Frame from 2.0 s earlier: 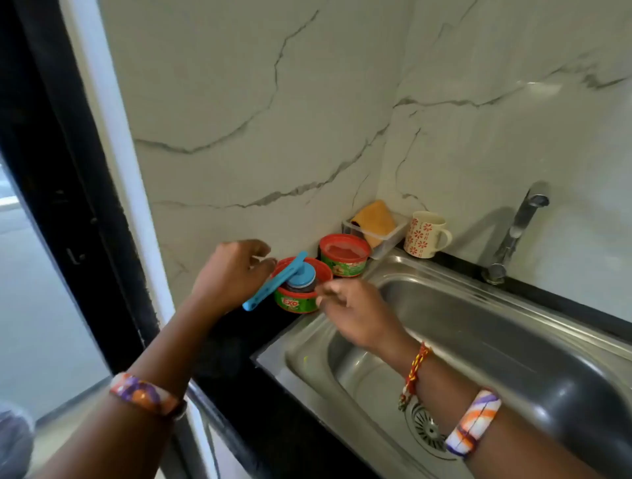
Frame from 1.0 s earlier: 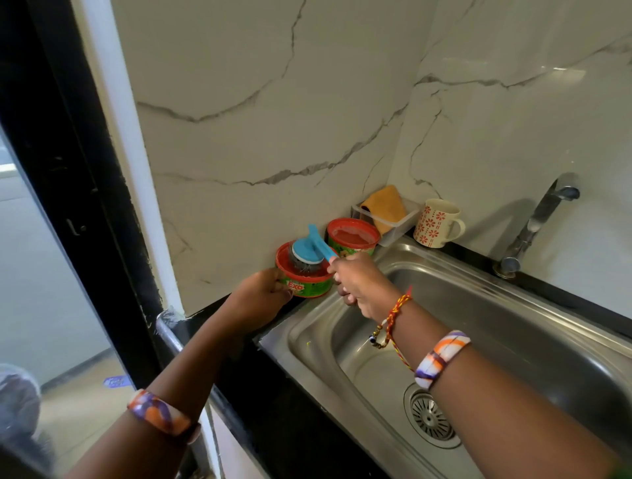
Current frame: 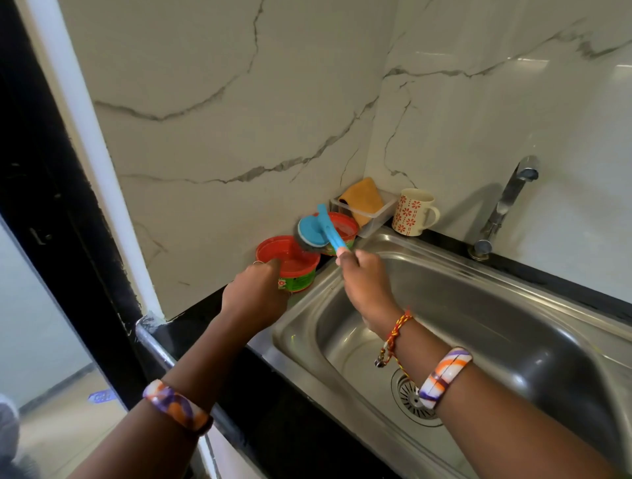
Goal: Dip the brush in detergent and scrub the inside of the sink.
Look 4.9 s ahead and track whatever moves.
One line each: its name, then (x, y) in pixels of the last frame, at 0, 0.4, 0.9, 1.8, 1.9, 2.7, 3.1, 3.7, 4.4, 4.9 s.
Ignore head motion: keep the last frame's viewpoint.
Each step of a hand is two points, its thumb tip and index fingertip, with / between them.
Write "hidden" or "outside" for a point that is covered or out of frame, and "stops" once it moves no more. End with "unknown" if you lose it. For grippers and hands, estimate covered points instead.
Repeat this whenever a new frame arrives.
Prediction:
blue dish brush with steel scrubber head: (325, 227) (350, 207) (337, 216) (343, 198) (345, 196) (425, 219) (442, 296) (400, 313) (414, 321) (402, 313)
left hand: (284, 284)/(274, 275) (301, 272)/(300, 262) (293, 260)/(294, 260) (307, 272)/(311, 263) (309, 280)/(310, 271) (338, 314)/(334, 292) (336, 299)/(338, 280) (326, 286)/(326, 283) stops
right hand: (342, 244)/(337, 264) (363, 219)/(360, 226) (346, 226)/(349, 233) (359, 206)/(357, 224) (361, 208)/(360, 223) (448, 239)/(434, 255) (451, 307)/(446, 323) (411, 334)/(406, 334) (418, 329)/(422, 341) (401, 324)/(407, 337)

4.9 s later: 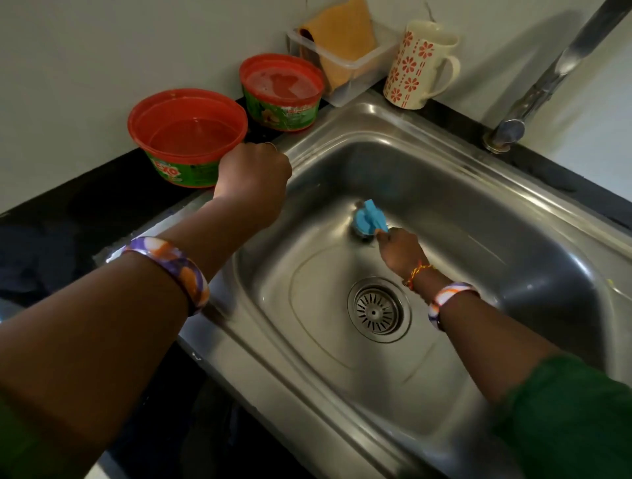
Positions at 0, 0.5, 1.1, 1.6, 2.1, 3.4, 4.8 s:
blue dish brush with steel scrubber head: (373, 218) (362, 218) (296, 280) (288, 305) (295, 282) (305, 314) (371, 229)
left hand: (269, 182)/(266, 179) (270, 183)/(267, 178) (269, 184)/(271, 176) (270, 183)/(272, 176) (271, 182)/(272, 175) (272, 181)/(271, 177) (276, 188)/(280, 172)
right hand: (371, 232)/(376, 246) (365, 226)/(368, 248) (309, 281)/(320, 296) (313, 294)/(322, 299) (312, 291)/(320, 294) (334, 301)/(343, 304) (378, 246)/(382, 254)

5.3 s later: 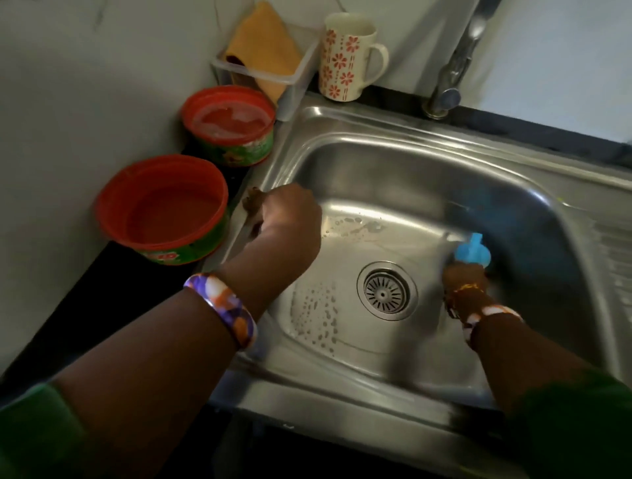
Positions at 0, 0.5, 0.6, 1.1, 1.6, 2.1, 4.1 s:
blue dish brush with steel scrubber head: (405, 238) (455, 252) (394, 251) (430, 246) (392, 242) (389, 243) (443, 262)

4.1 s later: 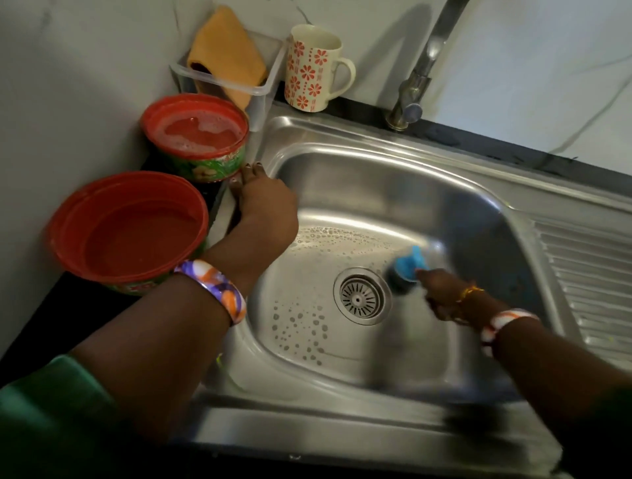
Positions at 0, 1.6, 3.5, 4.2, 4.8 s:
blue dish brush with steel scrubber head: (414, 265) (420, 338) (365, 336) (382, 255) (453, 356)
left hand: (268, 207)/(266, 179) (271, 212)/(268, 195) (268, 204)/(263, 183) (267, 207)/(260, 185) (272, 206)/(265, 188)
right hand: (396, 267)/(391, 288) (441, 322)/(446, 327) (394, 355)/(392, 354) (371, 268)/(380, 271) (480, 319)/(476, 334)

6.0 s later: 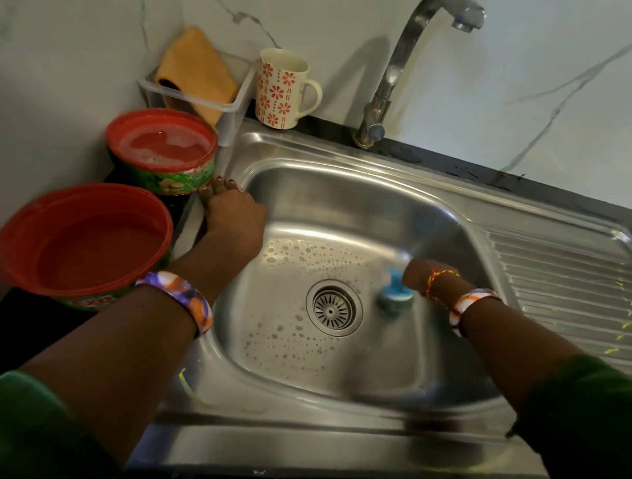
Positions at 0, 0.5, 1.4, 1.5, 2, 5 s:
blue dish brush with steel scrubber head: (397, 288) (263, 286) (411, 266) (393, 257) (370, 242) (273, 360)
right hand: (404, 285)/(409, 291) (278, 285)/(276, 284) (410, 272)/(413, 276) (387, 266)/(386, 274) (362, 240)/(359, 241) (290, 357)/(292, 357)

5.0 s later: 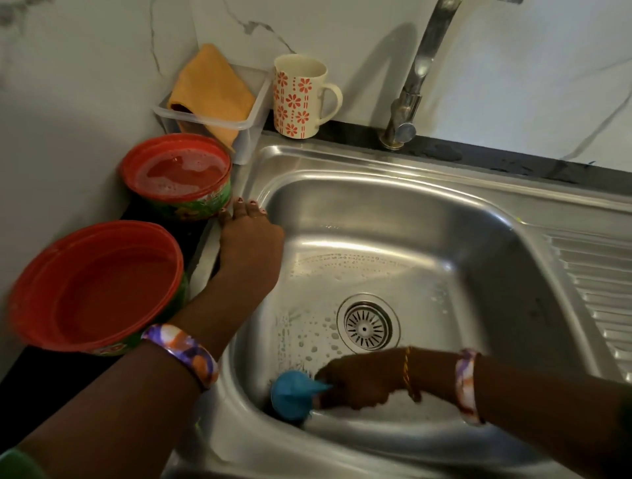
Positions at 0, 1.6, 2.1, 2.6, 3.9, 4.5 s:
blue dish brush with steel scrubber head: (302, 390) hidden hidden hidden (443, 305) (433, 290)
left hand: (261, 236)/(257, 207) (254, 236)/(251, 227) (254, 236)/(252, 224) (257, 241)/(253, 224) (260, 235)/(255, 220) (261, 236)/(256, 212)

